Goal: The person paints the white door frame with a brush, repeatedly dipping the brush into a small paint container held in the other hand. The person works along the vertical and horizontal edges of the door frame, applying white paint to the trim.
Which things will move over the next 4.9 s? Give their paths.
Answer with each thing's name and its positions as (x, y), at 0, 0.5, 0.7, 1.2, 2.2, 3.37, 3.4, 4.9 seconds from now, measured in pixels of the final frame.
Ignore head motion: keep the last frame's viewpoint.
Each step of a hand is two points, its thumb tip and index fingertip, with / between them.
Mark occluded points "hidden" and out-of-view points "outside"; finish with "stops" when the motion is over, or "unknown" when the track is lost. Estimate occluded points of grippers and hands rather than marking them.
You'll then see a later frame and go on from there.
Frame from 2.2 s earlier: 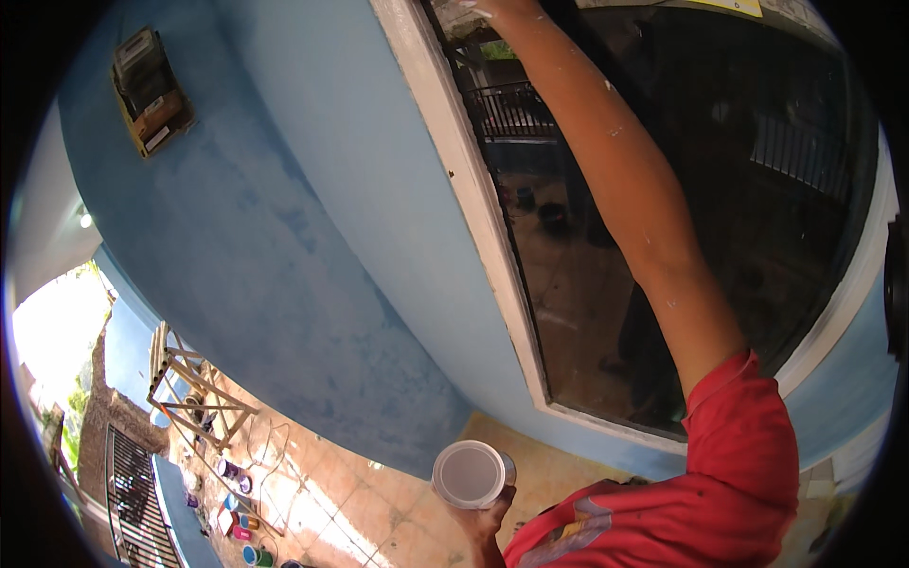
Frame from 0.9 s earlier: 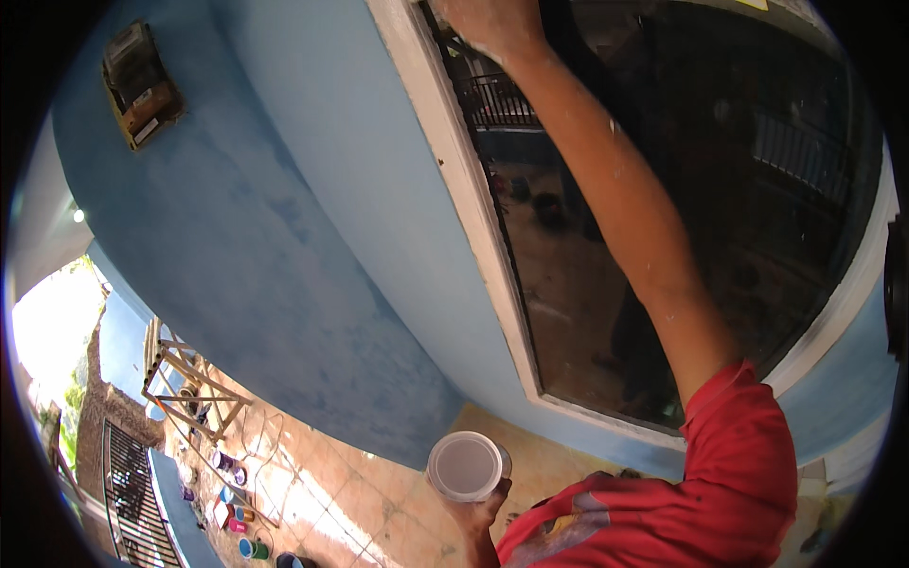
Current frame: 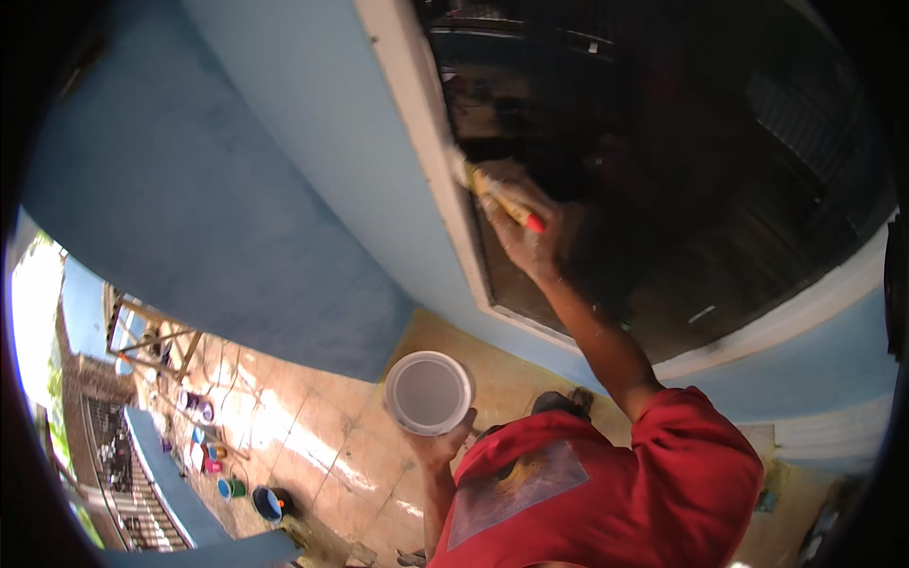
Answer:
small can of white paint: (429, 393) (459, 378) (472, 380) (472, 378) (460, 366) (425, 389) (425, 389) (433, 395)
wooden paintbrush with red tip: (497, 196) (494, 359) (487, 355) (488, 351) (507, 332) (500, 228) (496, 223) (500, 264)
left hand: (469, 416)/(407, 385) (497, 402)/(420, 360) (511, 401)/(436, 359) (510, 397)/(439, 356) (493, 389)/(427, 353) (466, 406)/(405, 382) (467, 406)/(405, 382) (471, 411)/(416, 388)
right hand: (486, 200)/(495, 188) (484, 375)/(483, 355) (482, 375)/(481, 355) (478, 369)/(476, 352) (530, 311)/(514, 321) (490, 230)/(495, 220) (487, 221)/(491, 212) (492, 268)/(497, 260)

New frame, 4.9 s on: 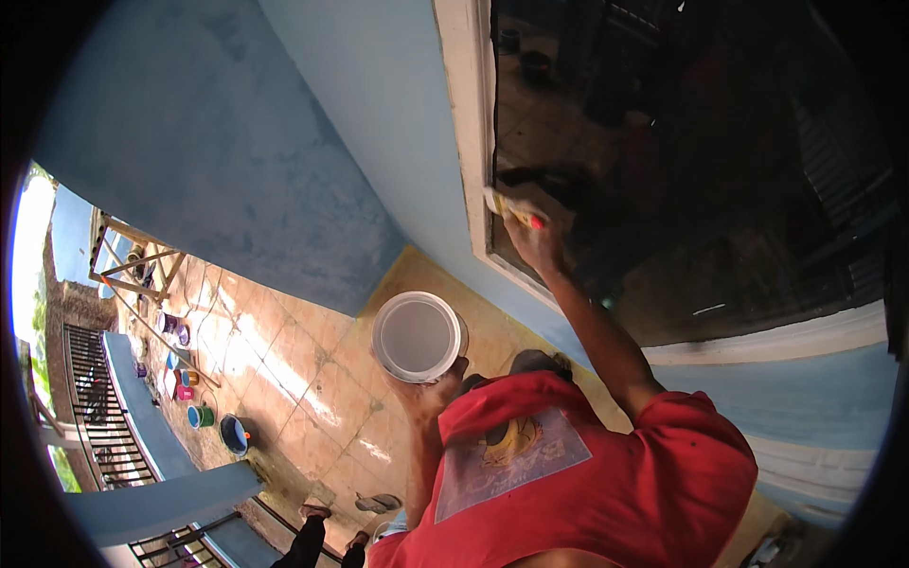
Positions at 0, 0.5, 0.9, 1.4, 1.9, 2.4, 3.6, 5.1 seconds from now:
small can of white paint: (419, 338) (424, 340) (424, 339) (420, 347) (412, 345) (382, 346) (359, 328) (363, 327)
wooden paintbrush with red tip: (513, 209) (511, 216) (513, 193) (505, 249) (519, 245) (502, 242) (514, 255) outside
left hand: (457, 362)/(402, 328) (464, 368)/(402, 331) (463, 368)/(403, 331) (461, 368)/(397, 336) (449, 363)/(405, 334) (427, 371)/(379, 327) (392, 361)/(360, 313) (392, 364)/(346, 315)
right hand: (503, 212)/(510, 204) (504, 217)/(509, 210) (503, 200)/(508, 191) (500, 247)/(505, 240) (514, 237)/(520, 236) (500, 242)/(510, 238) (506, 254)/(514, 249) outside

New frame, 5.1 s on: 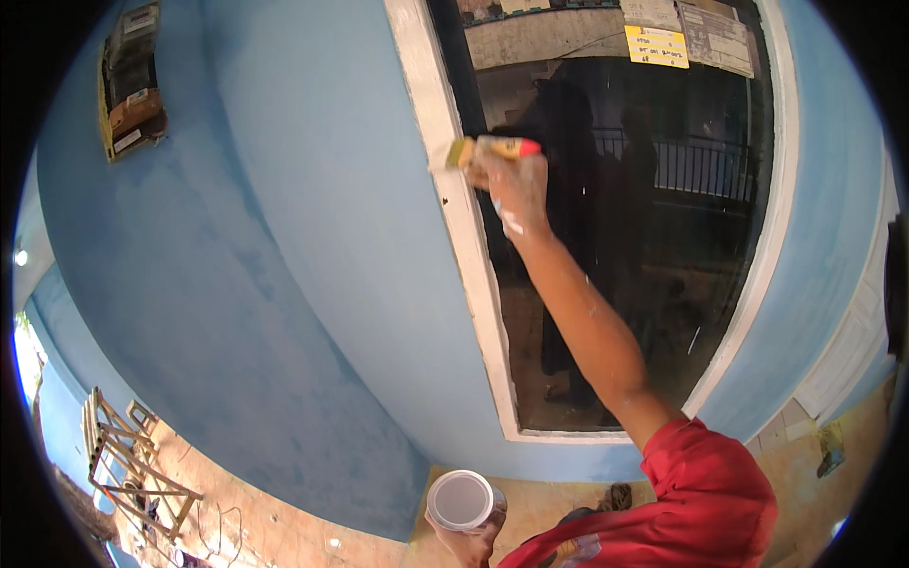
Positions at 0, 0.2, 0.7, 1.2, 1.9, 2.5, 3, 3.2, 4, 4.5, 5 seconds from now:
small can of white paint: (463, 501) (459, 508) (464, 512) (527, 484) (683, 460) (764, 437) (790, 423) (796, 425) (848, 426) (870, 408) hidden
wooden paintbrush with red tip: (483, 151) (475, 51) (544, 328) (630, 479) (740, 451) (785, 461) (823, 443) (836, 424) hidden hidden hidden
left hand: (501, 517)/(443, 500) (496, 521)/(439, 507) (502, 525)/(441, 509) (551, 509)/(510, 473) (698, 485)/(689, 446) (762, 467)/(756, 413) (781, 452)/(781, 400) (790, 450)/(786, 402) (848, 446)/(849, 407) unknown
right hand: (478, 149)/(476, 160) (471, 52)/(472, 54) (545, 326)/(541, 322) (627, 475)/(627, 474) (742, 450)/(740, 450) (793, 457)/(787, 459) (831, 444)/(824, 446) (846, 429)/(840, 426) unknown

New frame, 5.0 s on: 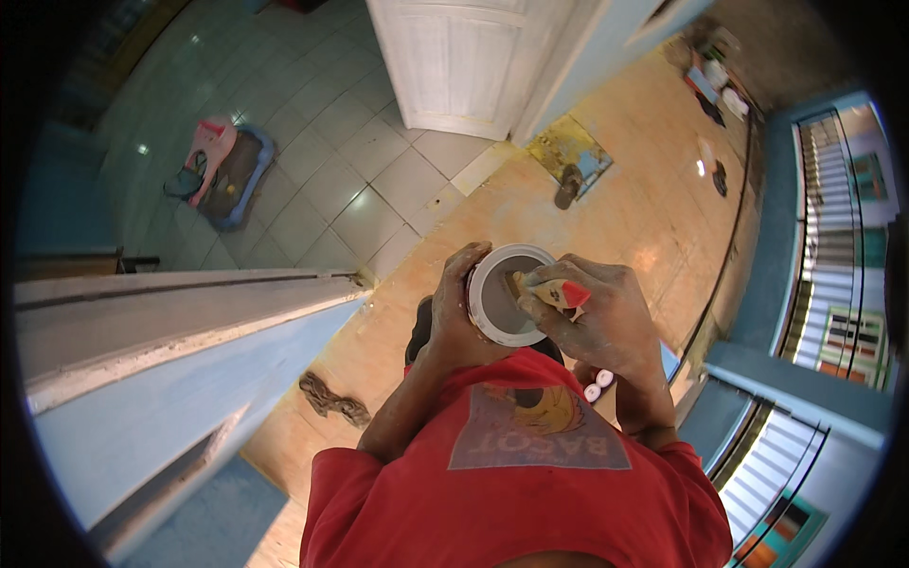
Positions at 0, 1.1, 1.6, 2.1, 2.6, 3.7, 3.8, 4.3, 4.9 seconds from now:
small can of white paint: (511, 295) (490, 279) (421, 280) (333, 344) (317, 410) (322, 457) stops
wooden paintbrush with red tip: (544, 291) (552, 201) (454, 196) (319, 232) (221, 318) (175, 342) (138, 352) (123, 368) (230, 342)
left hand: (533, 334)/(481, 251) (528, 295)/(442, 291) (465, 294)/(375, 303) (374, 340)/(306, 369) (343, 397)/(299, 425) (349, 457)/(303, 464) stops
right hand: (531, 309)/(532, 280) (563, 194)/(555, 182) (463, 175)/(442, 180) (328, 222)/(311, 220) (227, 316)/(210, 317) (180, 343)/(166, 350) (151, 350)/(135, 363) (132, 365)/(118, 381) (228, 344)/(219, 345)

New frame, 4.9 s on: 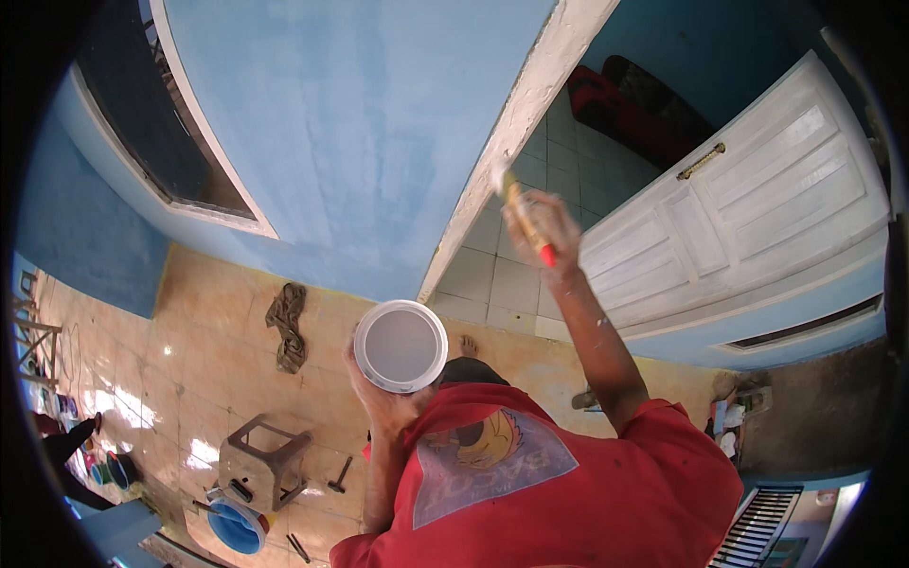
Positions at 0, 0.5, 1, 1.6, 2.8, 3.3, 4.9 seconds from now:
small can of white paint: (401, 346) (403, 352) (401, 358) (390, 358) (386, 355) (376, 352) (364, 345)
wooden paintbrush with red tip: (523, 213) (497, 225) (519, 187) (533, 175) (503, 206) (492, 214) (487, 244)
left hand: (431, 373)/(367, 328) (433, 379)/(368, 335) (432, 384)/(365, 340) (423, 382)/(382, 345) (427, 385)/(367, 337) (420, 378)/(359, 333) (404, 373)/(364, 326)
right hand: (508, 209)/(523, 203) (489, 221)/(503, 218) (505, 191)/(519, 184) (520, 183)/(529, 174) (504, 216)/(505, 203) (482, 220)/(492, 212) (486, 236)/(481, 238)

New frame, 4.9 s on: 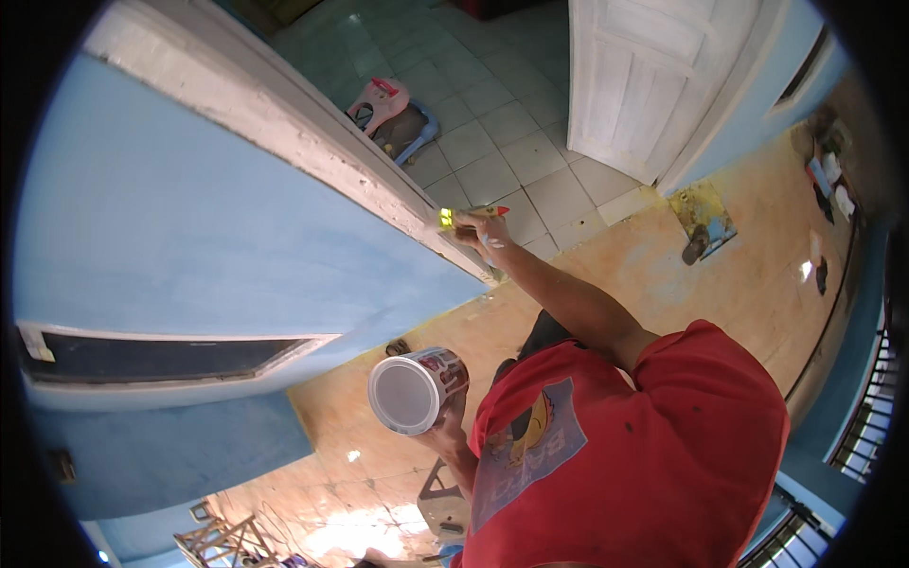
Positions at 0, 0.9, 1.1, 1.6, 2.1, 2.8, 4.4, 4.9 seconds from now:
small can of white paint: (413, 392) (431, 355) (438, 332) (463, 310) (496, 303) (590, 284) (620, 282) (576, 252)
wooden paintbrush with red tip: (466, 216) (447, 183) (340, 67) (420, 170) (341, 51) (600, 176) (636, 206) (565, 176)
left hand: (459, 389)/(404, 378) (478, 347)/(426, 344) (484, 324)/(438, 326) (508, 296)/(467, 305) (540, 282)/(496, 299) (625, 268)/(558, 312) (648, 261)/(595, 304) (613, 225)/(554, 274)
right hand: (457, 212)/(457, 215) (434, 175)/(437, 182) (312, 74)/(317, 81) (417, 167)/(423, 171) (331, 41)/(327, 54) (611, 194)/(586, 184) (639, 208)/(628, 209) (560, 151)/(558, 169)

